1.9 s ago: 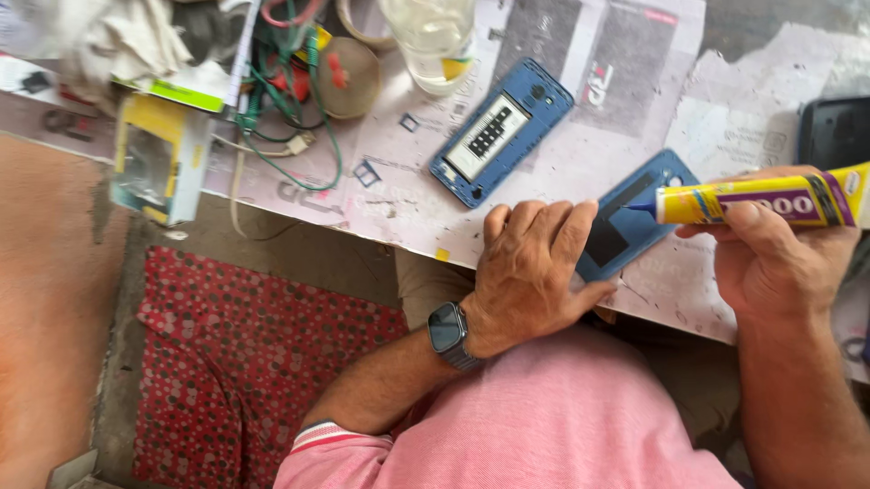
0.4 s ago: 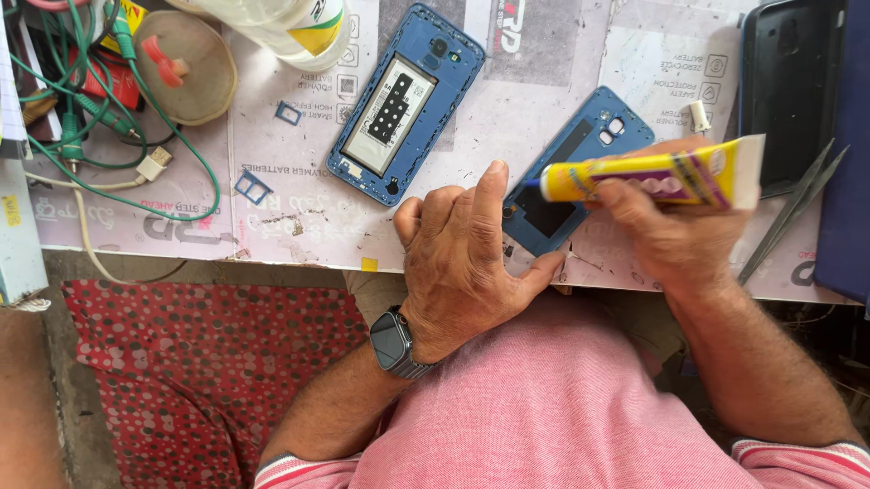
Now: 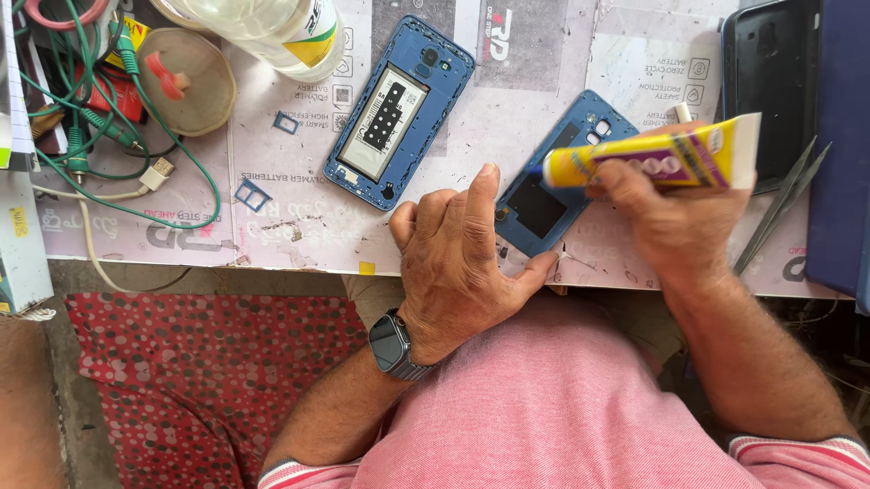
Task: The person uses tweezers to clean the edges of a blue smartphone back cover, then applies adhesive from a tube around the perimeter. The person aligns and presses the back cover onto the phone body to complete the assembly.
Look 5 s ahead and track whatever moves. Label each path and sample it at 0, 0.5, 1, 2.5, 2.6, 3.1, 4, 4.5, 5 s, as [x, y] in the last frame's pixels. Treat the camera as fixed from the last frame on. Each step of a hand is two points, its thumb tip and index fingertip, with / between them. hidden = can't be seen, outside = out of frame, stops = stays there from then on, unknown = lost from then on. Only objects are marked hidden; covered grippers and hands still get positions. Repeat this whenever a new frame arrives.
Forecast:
yellow and purple T7000 glue tube: [650, 160] [643, 157] [654, 139] [711, 79] [719, 75] [721, 89] [732, 96] [746, 104] [731, 83]
left hand: [549, 251]/[489, 166] [547, 251]/[500, 176] [547, 252]/[504, 184] stops
right hand: [609, 168]/[629, 150] [606, 158]/[630, 137] [618, 138]/[634, 124] [670, 74]/[674, 72] [677, 74]/[680, 72] [675, 81]/[682, 77] [687, 93]/[694, 86] [697, 96]/[711, 88] [686, 87]/[696, 83]

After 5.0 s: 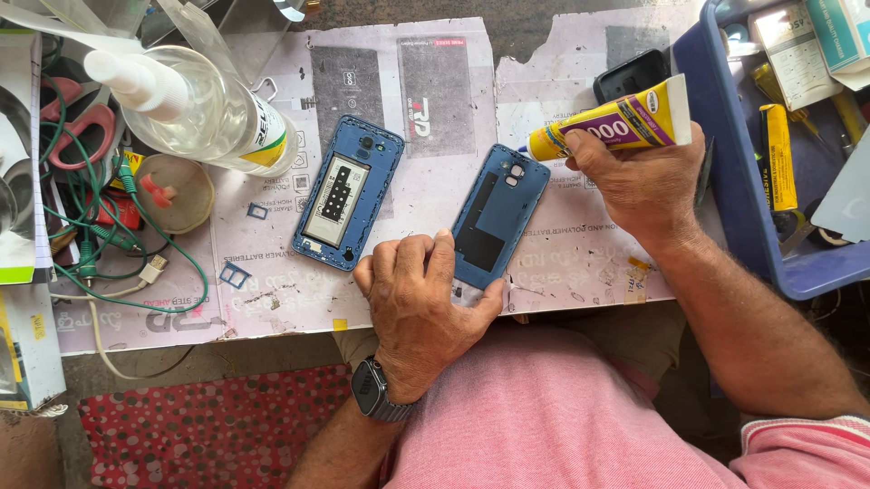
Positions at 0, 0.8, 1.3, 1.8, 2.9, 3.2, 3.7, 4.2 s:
yellow and purple T7000 glue tube: [609, 128] [625, 141] [638, 147] [640, 151] [633, 163] [622, 175] [630, 161] [614, 191]
right hand: [576, 136]/[584, 132] [590, 146]/[597, 141] [602, 151]/[611, 144] [604, 155]/[612, 151] [594, 170]/[606, 162] [583, 190]/[594, 180] [590, 172]/[599, 164] [573, 204]/[586, 188]

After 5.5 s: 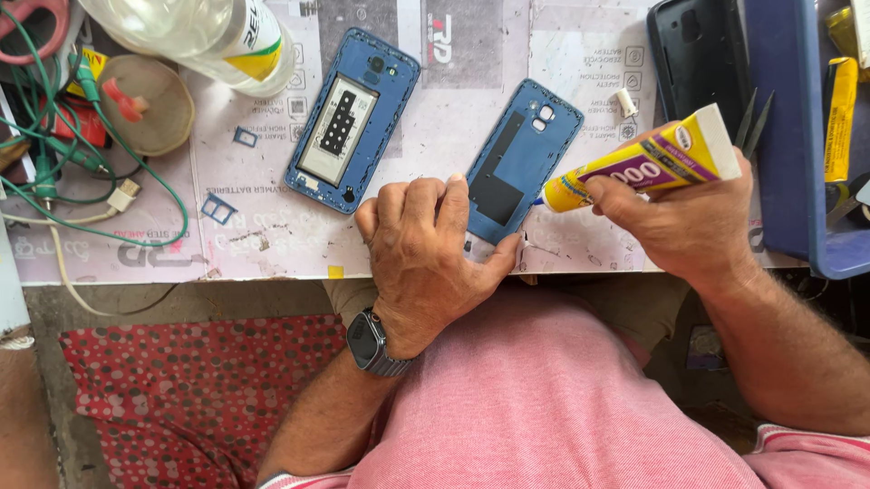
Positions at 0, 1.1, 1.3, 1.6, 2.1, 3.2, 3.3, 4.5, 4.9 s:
yellow and purple T7000 glue tube: [639, 168] [607, 205] [623, 192] [604, 206] [610, 196] [582, 180] [567, 176] [562, 163] [557, 171]
left hand: [515, 237]/[461, 179] [498, 248]/[460, 175] [497, 249]/[461, 177] [496, 247]/[460, 177] [488, 243]/[460, 174] [481, 239]/[456, 179] [479, 239]/[455, 180] [504, 237]/[442, 163] [506, 241]/[443, 164]
right hand: [591, 186]/[609, 165] [570, 220]/[585, 190] [573, 212]/[591, 188] [565, 220]/[580, 195] [562, 216]/[578, 189] [538, 200]/[556, 173] [530, 196]/[549, 170] [522, 183]/[537, 159] [516, 187]/[536, 166]

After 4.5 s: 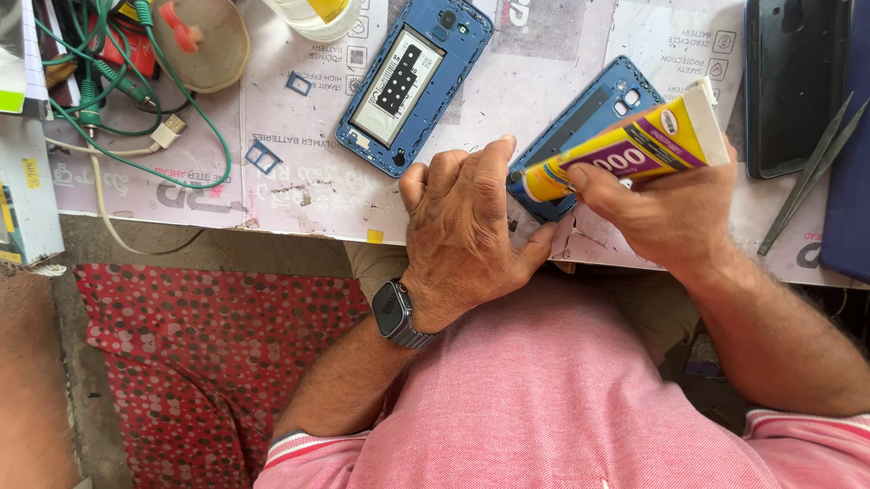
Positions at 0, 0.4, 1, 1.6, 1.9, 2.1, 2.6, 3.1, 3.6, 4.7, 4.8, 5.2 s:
yellow and purple T7000 glue tube: [625, 153] [619, 161] [616, 161] [620, 144] [630, 134] [734, 116] [740, 166] [627, 172] [643, 179] [764, 85] [755, 114] [729, 127]
right hand: [579, 169]/[598, 146] [571, 173]/[597, 153] [568, 173]/[590, 150] [575, 156]/[606, 129] [589, 140]/[611, 126] [678, 124]/[705, 110] [705, 180]/[720, 168] [584, 189]/[609, 163] [595, 190]/[616, 165] [703, 92]/[716, 86] [699, 116]/[718, 101] [684, 125]/[713, 104]

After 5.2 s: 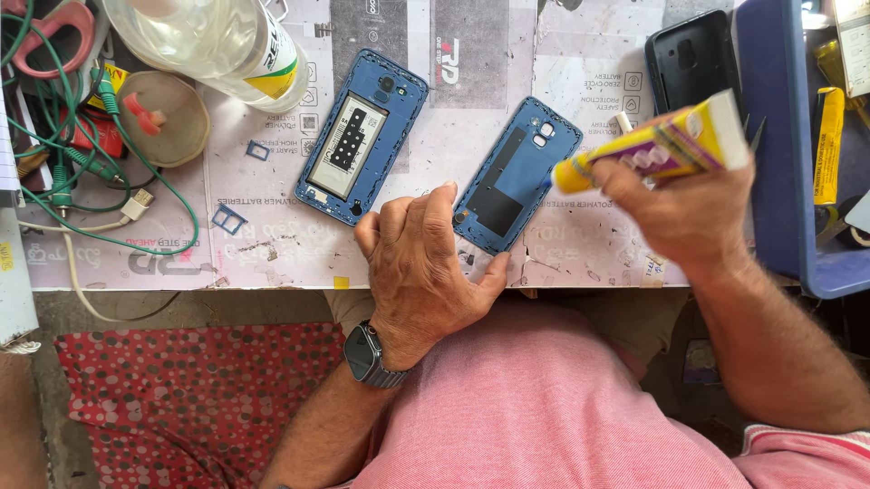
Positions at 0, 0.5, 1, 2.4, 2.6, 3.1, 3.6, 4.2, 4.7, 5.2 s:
yellow and purple T7000 glue tube: [650, 152] [655, 148] [654, 135] [684, 120] [845, 262] outside outside outside [843, 248] [823, 237]
blue phone back cover: [517, 177] [499, 186] [501, 172] [656, 196] stops
small white glue cap: [624, 122] [624, 122] [624, 122] [624, 122] [624, 122] hidden hidden [705, 250] [711, 260] [720, 258]
left hand: [502, 253]/[450, 182] [509, 251]/[457, 174] [500, 246]/[446, 175] [494, 253]/[443, 180] [495, 252]/[451, 187] [671, 65]/[701, 52] [690, 66]/[702, 68] [806, 344]/[756, 296] [801, 333]/[751, 306] [792, 321]/[738, 302]
right hand: [612, 154]/[634, 134] [637, 148]/[652, 140] [617, 144]/[636, 135] [633, 121]/[645, 121] [739, 207]/[775, 200] outside outside outside/[805, 199] [822, 233]/[755, 210] [808, 227]/[749, 194]

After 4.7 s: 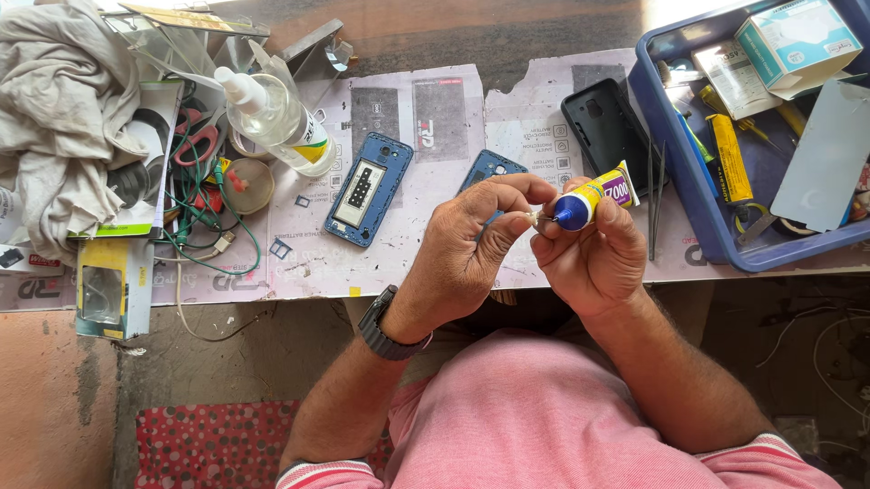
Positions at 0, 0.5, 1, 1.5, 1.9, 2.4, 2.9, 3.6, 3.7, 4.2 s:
yellow and purple T7000 glue tube: [595, 198] [594, 199] [600, 201] [642, 215] [637, 204] outside [624, 90] stops
blue phone back cover: [480, 183] [480, 183] [480, 183] [480, 183] [480, 183] [480, 183] [480, 183] [480, 183] [480, 183] [471, 203]
small white glue cap: [530, 217] [533, 215] [530, 219] [533, 216] [541, 209] [771, 248] [778, 218] hidden hidden hidden
left hand: [528, 215]/[529, 222] [531, 215]/[529, 225] [527, 215]/[526, 222] [531, 213]/[529, 229] [545, 210]/[543, 221] [602, 304]/[613, 242] [581, 331]/[591, 262] [474, 296]/[453, 224] [471, 289]/[434, 216] [486, 249]/[420, 182]
right hand: [612, 204]/[574, 200] [610, 205]/[573, 194] [606, 209]/[580, 193] [584, 232]/[596, 201] [589, 214]/[591, 195] [818, 202]/[854, 170] [783, 175]/[801, 171] [492, 226]/[487, 191] [494, 226]/[490, 189] [519, 218]/[529, 188]

